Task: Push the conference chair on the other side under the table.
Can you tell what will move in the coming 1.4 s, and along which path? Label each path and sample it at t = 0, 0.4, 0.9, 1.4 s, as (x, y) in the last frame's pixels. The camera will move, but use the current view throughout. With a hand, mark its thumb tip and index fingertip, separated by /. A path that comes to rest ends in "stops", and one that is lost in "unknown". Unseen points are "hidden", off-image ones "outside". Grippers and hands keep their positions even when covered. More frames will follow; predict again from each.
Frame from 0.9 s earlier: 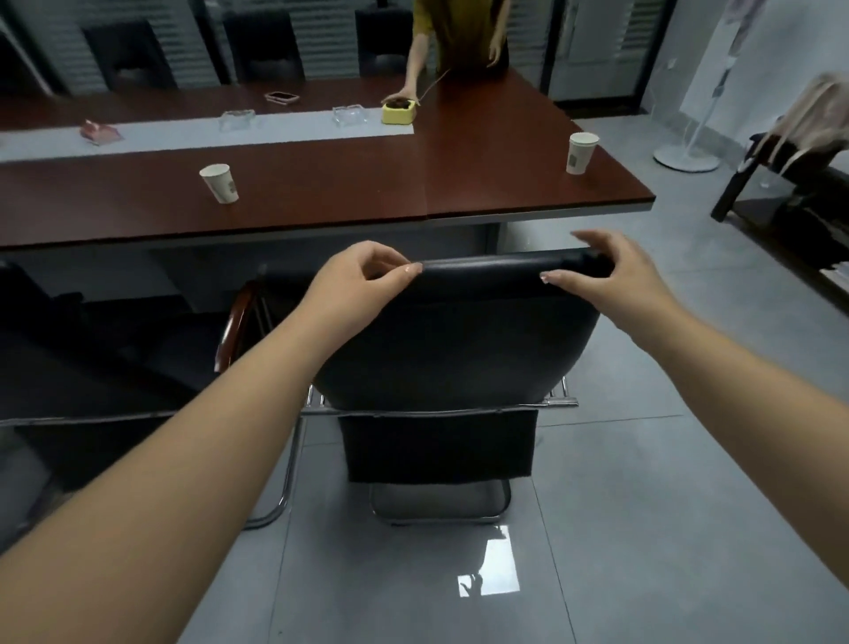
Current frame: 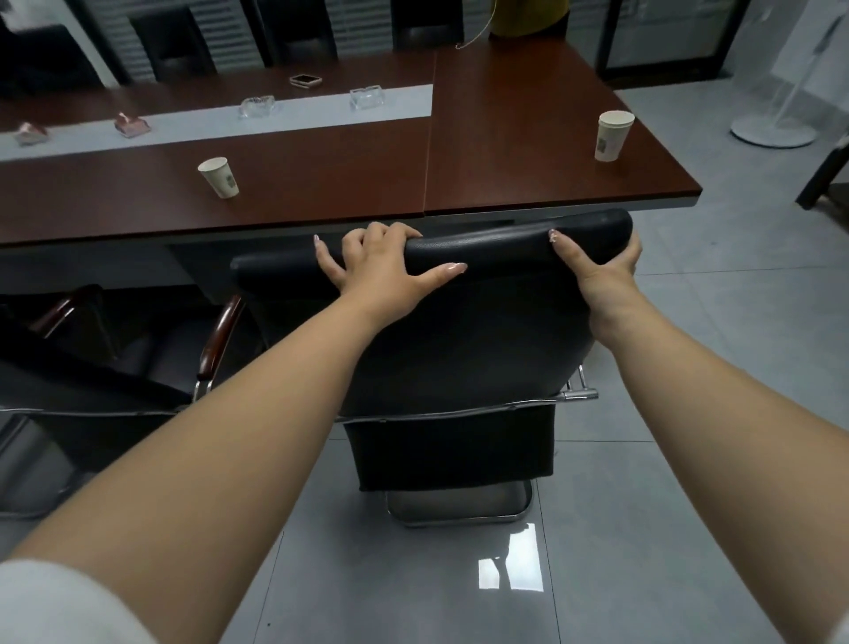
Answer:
black leather conference chair with chrome frame: (448, 348) (456, 348) (433, 369) (401, 319)
left hand: (461, 259)/(418, 234) (461, 262)/(414, 234) (366, 308)/(323, 251) (333, 236)/(304, 207)
right hand: (548, 232)/(618, 223) (548, 234)/(617, 224) (501, 232)/(523, 226) (457, 215)/(486, 195)

